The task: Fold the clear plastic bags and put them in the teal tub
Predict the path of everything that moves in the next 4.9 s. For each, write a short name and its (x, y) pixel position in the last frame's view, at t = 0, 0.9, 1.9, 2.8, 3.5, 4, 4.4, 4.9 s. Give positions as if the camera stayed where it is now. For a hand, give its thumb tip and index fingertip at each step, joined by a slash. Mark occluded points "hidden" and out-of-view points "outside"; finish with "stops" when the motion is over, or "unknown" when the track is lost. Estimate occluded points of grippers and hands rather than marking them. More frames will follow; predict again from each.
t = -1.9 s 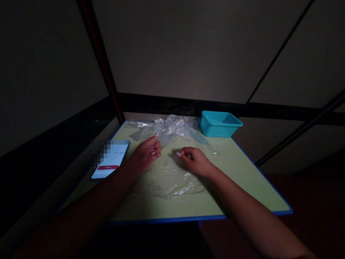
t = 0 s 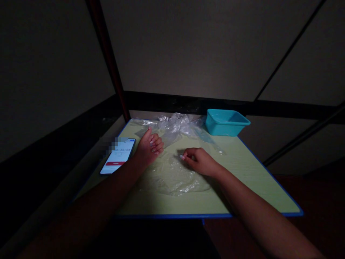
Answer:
left hand: (151, 127)/(150, 142) (148, 127)/(144, 149) (143, 126)/(145, 142) (177, 166)/(180, 151) (177, 164)/(181, 151) (166, 139)/(165, 142) (161, 142)/(159, 139) (169, 145)/(169, 138)
right hand: (182, 157)/(185, 162) (182, 158)/(184, 163) (182, 158)/(184, 162) (193, 151)/(191, 140) (193, 146)/(192, 144) (194, 142)/(193, 145) (188, 154)/(187, 156) (184, 157)/(184, 156)

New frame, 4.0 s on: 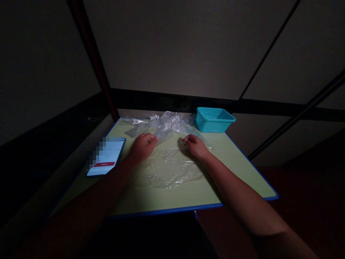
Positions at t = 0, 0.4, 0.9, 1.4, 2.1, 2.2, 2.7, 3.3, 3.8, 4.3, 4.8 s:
left hand: (157, 138)/(156, 140) (152, 141)/(150, 138) (160, 143)/(160, 136) (161, 139)/(163, 137) (159, 137)/(159, 135) (159, 136)/(158, 134) (153, 135)/(151, 133) (145, 137)/(144, 135) (148, 139)/(146, 136) (148, 139)/(145, 135) (145, 141)/(142, 138)
right hand: (185, 140)/(184, 142) (179, 151)/(178, 153) (176, 154)/(175, 154) (176, 154)/(175, 154) (176, 153)/(176, 153) (176, 153)/(176, 153) (176, 154)/(176, 153) stops

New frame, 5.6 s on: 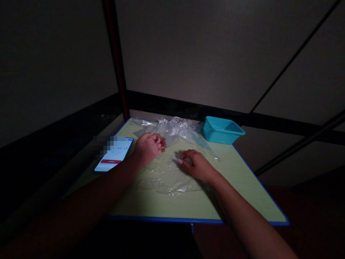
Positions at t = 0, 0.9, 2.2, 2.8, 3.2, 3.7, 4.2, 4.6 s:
clear plastic bag: (168, 173) (168, 173) (174, 171) (170, 171) (170, 171) (175, 170) (177, 167) (178, 168)
left hand: (155, 132)/(156, 140) (157, 144)/(156, 140) (174, 160)/(173, 154) (168, 149)/(168, 147) (169, 150)/(170, 148) (174, 157)/(173, 159) (173, 182)/(169, 173) (173, 174)/(167, 174)
right hand: (181, 162)/(180, 161) (181, 162)/(180, 161) (193, 154)/(194, 153) (194, 224)/(174, 223) (196, 229)/(172, 212) (188, 201)/(171, 200) (185, 172)/(179, 178) (187, 177)/(185, 173)

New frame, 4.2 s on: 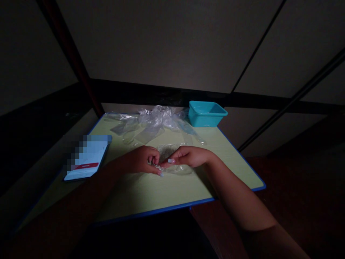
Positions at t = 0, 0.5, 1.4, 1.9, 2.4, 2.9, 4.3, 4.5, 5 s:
left hand: (160, 174)/(155, 166) (159, 167)/(153, 167) (158, 157)/(153, 162) (158, 150)/(153, 155) (157, 151)/(151, 156) (157, 156)/(152, 160) (154, 149)/(153, 153) (155, 148)/(154, 152) (156, 146)/(153, 150)
right hand: (169, 163)/(166, 169) (172, 167)/(171, 163) (179, 156)/(180, 159) (181, 151)/(185, 156) (184, 149)/(185, 155) (185, 147)/(188, 150) (189, 141)/(187, 142) (177, 144)/(178, 143) (174, 149)/(176, 151)

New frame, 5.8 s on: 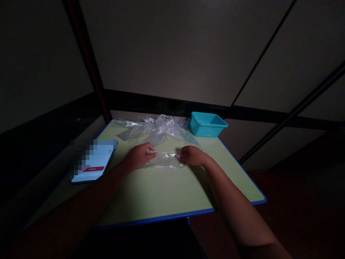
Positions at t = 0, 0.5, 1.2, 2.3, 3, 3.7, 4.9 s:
left hand: (157, 154)/(154, 153) (157, 160)/(156, 158) (154, 157)/(154, 157) (161, 156)/(163, 148) (165, 178)/(173, 164) (159, 163)/(162, 151) (137, 131)/(146, 137)
right hand: (178, 156)/(182, 158) (181, 163)/(184, 163) (187, 156)/(184, 149) (187, 154)/(183, 147) (189, 151)/(186, 143) (166, 163)/(165, 148) (160, 191)/(149, 170)

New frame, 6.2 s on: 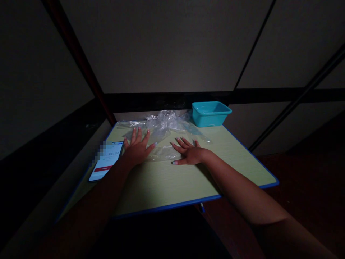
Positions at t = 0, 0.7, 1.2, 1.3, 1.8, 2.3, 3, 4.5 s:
clear plastic bag: (163, 152) (163, 152) (168, 155) (168, 154) (170, 154) (170, 154) (171, 155) (166, 155)
left hand: (155, 145)/(150, 132) (166, 155)/(163, 135) (174, 167)/(181, 146) (173, 166)/(180, 147) (174, 169)/(179, 151) (174, 170)/(180, 149) (175, 172)/(180, 149) (135, 127)/(145, 133)
right hand: (173, 165)/(171, 143) (169, 159)/(167, 145) (181, 133)/(176, 136) (182, 130)/(178, 137) (171, 141)/(176, 146) (176, 134)/(179, 142) (176, 137)/(177, 143) (181, 131)/(179, 140)

